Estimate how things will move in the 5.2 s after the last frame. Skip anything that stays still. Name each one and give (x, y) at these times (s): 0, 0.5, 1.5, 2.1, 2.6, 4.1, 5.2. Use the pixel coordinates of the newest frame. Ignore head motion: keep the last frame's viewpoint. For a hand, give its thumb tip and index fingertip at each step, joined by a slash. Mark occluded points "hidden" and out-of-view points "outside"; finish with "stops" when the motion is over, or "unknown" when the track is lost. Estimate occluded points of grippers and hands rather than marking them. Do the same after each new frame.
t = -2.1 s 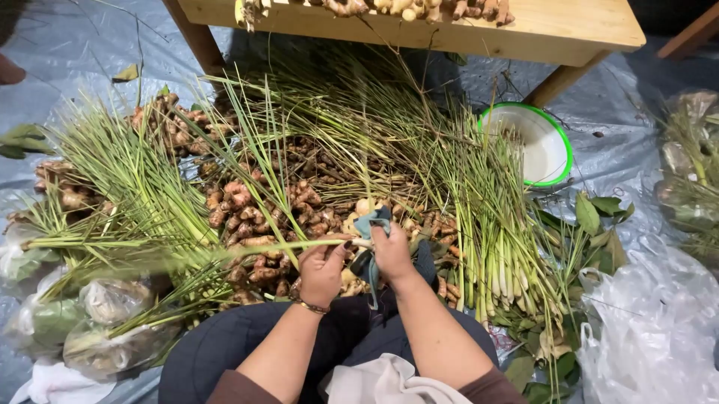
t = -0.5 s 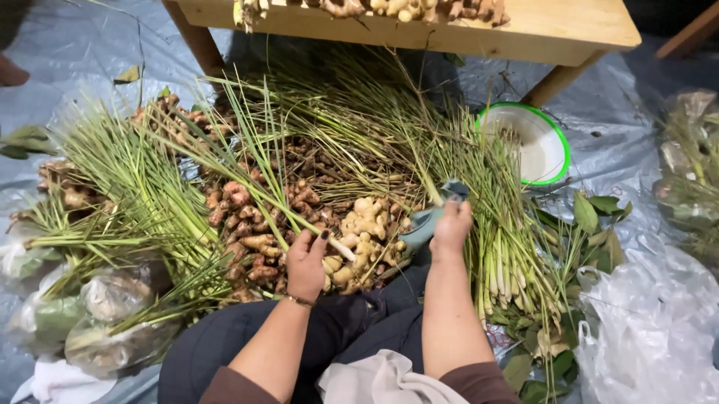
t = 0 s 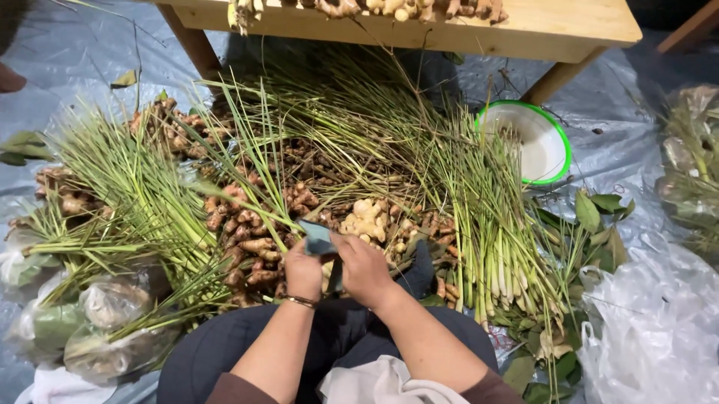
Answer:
blue-grey cloth: (319, 239) (343, 216) (427, 209) (479, 208) (433, 204) (328, 305) (322, 262)
bunch of lemongrass stalks: (247, 205) (287, 152) (419, 254) (279, 179) (273, 191) (222, 182) (234, 159)
left hand: (322, 245)/(327, 240) (314, 238)/(324, 231) (381, 319)/(383, 328) (295, 256)/(306, 262) (303, 244)/(296, 241) (277, 235)/(267, 228) (292, 231)/(299, 230)
right hand: (346, 253)/(329, 234) (354, 241)/(343, 234) (454, 198)/(443, 194) (513, 203)/(500, 199) (456, 190)/(446, 199) (329, 294)/(328, 299) (338, 266)/(326, 241)

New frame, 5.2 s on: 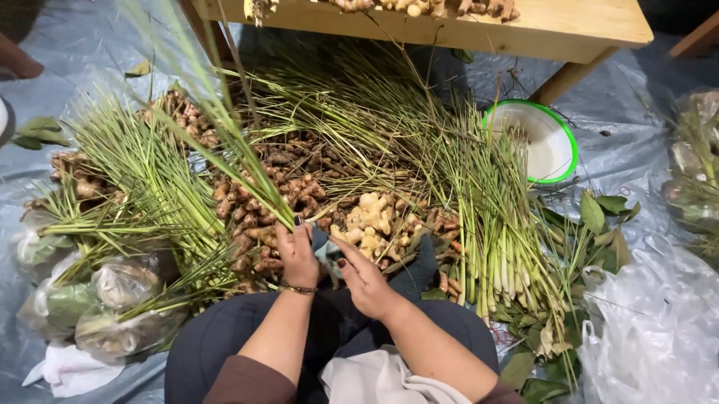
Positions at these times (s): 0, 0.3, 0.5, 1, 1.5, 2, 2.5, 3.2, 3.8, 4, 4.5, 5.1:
blue-grey cloth: (326, 254) (338, 302) (343, 299) (342, 304) (313, 231) (339, 240) (337, 267) (342, 282) (369, 238) (341, 241) (359, 254) (351, 250)
bunch of lemongrass stalks: (242, 151) (261, 160) (282, 154) (261, 164) (253, 162) (281, 159) (287, 160) (263, 188) (212, 204) (223, 194) (298, 160) (250, 177)
left hand: (296, 223)/(303, 223) (308, 229)/(317, 233) (328, 235)/(332, 232) (319, 230)/(328, 234) (322, 234)/(315, 228) (323, 236)/(323, 219) (327, 233)/(326, 208) (322, 231)/(330, 248) (285, 224)/(302, 234) (302, 222)/(319, 237) (360, 248)/(364, 235) (296, 222)/(302, 233)
right hand: (342, 258)/(330, 234) (338, 269)/(324, 260) (339, 274)/(328, 267) (345, 256)/(349, 285) (349, 258)/(340, 257) (351, 256)/(345, 272) (339, 287)/(336, 242) (348, 261)/(336, 260) (381, 241)/(370, 248) (331, 272)/(338, 237) (346, 252)/(343, 264) (358, 257)/(346, 245)

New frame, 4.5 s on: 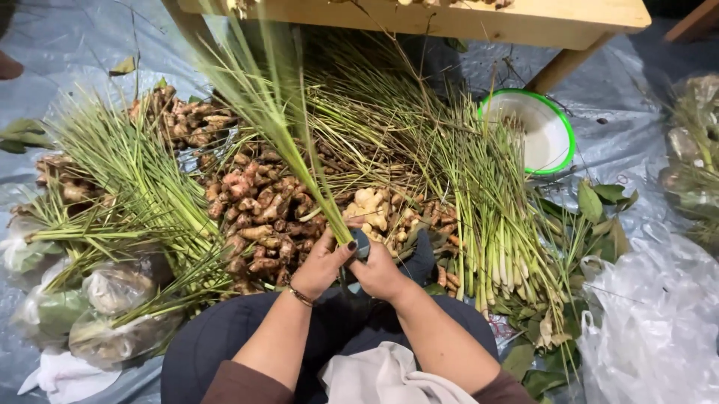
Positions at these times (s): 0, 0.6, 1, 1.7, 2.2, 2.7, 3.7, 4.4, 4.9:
blue-grey cloth: (357, 247) (349, 242) (340, 250) (352, 253) (342, 244) (348, 259) (359, 228) (340, 241) (377, 224)
bunch of lemongrass stalks: (292, 151) (244, 170) (264, 159) (272, 169) (222, 179) (256, 175) (321, 153) (363, 160) (357, 160)
left hand: (358, 241)/(362, 227) (292, 215)/(299, 226) (320, 227)/(329, 242) (338, 224)/(345, 247) (303, 221)/(318, 238) (347, 237)/(343, 248) (348, 243)/(340, 236) (368, 270)/(362, 289) (364, 256)/(362, 246)
right hand: (344, 245)/(341, 257) (356, 250)/(344, 237) (330, 263)/(319, 258) (336, 279)/(339, 275) (342, 260)/(330, 265) (327, 267)/(336, 276) (349, 240)/(366, 241) (355, 244)/(353, 233) (376, 220)/(373, 233)

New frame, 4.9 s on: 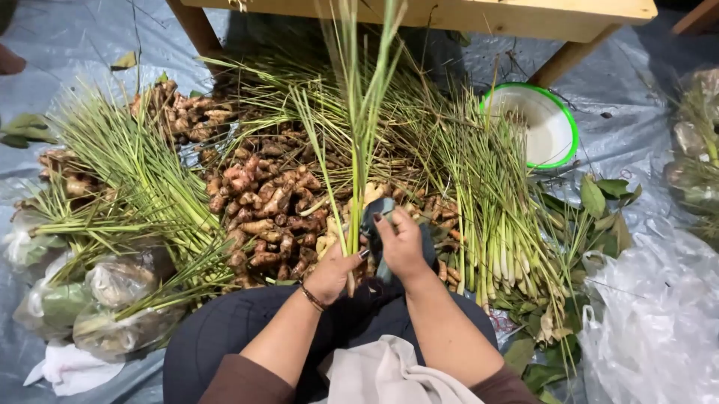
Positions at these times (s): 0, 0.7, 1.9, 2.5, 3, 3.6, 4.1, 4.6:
blue-grey cloth: (379, 221) (355, 231) (412, 208) (418, 205) (435, 205) (479, 193) (363, 236) (403, 208)
bunch of lemongrass stalks: (359, 157) (390, 144) (412, 228) (391, 261) (382, 275) (303, 230) (394, 169) (413, 195)
left hand: (366, 252)/(364, 243) (369, 260)/(376, 254) (367, 342)/(368, 345) (326, 376)/(336, 365) (298, 392)/(312, 373) (268, 349)/(267, 355) (367, 279)/(366, 292) (374, 308)/(374, 306)
right hand: (377, 216)/(375, 229) (360, 231)/(352, 227) (426, 198)/(420, 198) (429, 197)/(424, 198) (451, 194)/(443, 196) (481, 191)/(464, 184) (373, 231)/(364, 225) (416, 200)/(409, 199)

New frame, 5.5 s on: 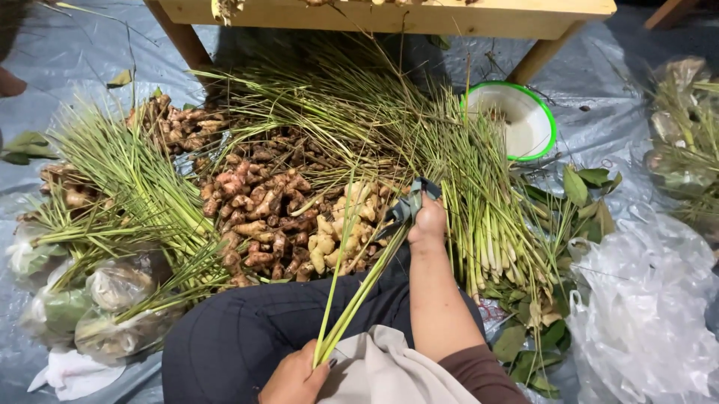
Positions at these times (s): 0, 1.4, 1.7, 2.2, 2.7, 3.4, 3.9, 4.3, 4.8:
blue-grey cloth: (411, 201) (354, 233) (370, 220) (352, 233) (423, 195) (433, 200) (340, 238) (360, 217) (387, 208)
bunch of lemongrass stalks: (384, 256) (372, 160) (363, 161) (363, 165) (393, 207) (297, 186) (370, 162) (384, 179) (400, 196)
left hand: (325, 368)/(326, 352) (343, 274)/(328, 265) (346, 275)/(335, 264) (346, 279)/(342, 272) (348, 315)/(341, 313) (301, 304)/(303, 294) (349, 267)/(352, 275) (361, 282)/(360, 283) (367, 311)/(368, 312)
right hand: (421, 190)/(414, 190) (354, 225)/(352, 218) (374, 210)/(372, 203) (354, 220)/(345, 221) (435, 186)/(423, 189) (461, 185)/(442, 177) (344, 233)/(344, 227) (371, 208)/(364, 212) (401, 196)/(393, 200)

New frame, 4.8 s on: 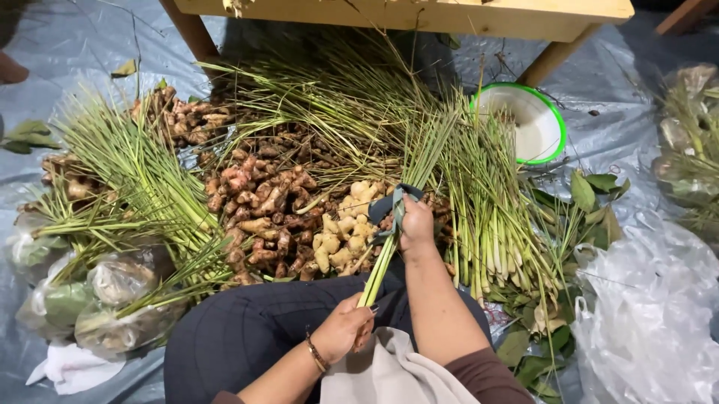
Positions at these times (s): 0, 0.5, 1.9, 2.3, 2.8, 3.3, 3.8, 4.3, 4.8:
blue-grey cloth: (392, 208) (403, 201) (467, 205) (348, 236) (357, 229) (373, 214) (382, 208) (395, 204) (429, 197)
bunch of lemongrass stalks: (407, 196) (397, 236) (337, 275) (351, 163) (382, 181) (386, 193) (381, 230) (370, 264) (368, 284)
left hand: (371, 312)/(372, 313) (351, 347)/(355, 347) (264, 389)/(277, 368) (329, 283)/(330, 281) (355, 279)/(358, 285) (359, 305)/(362, 310) (351, 329)/(355, 333) (323, 363)/(333, 358) (297, 391)/(309, 364)
right hand: (407, 196)/(398, 200) (416, 192)/(410, 194) (486, 199)/(481, 200) (366, 229)/(358, 238) (368, 224)/(356, 230) (386, 210)/(374, 215) (396, 203)/(388, 203) (405, 197)/(394, 197) (442, 193)/(431, 192)

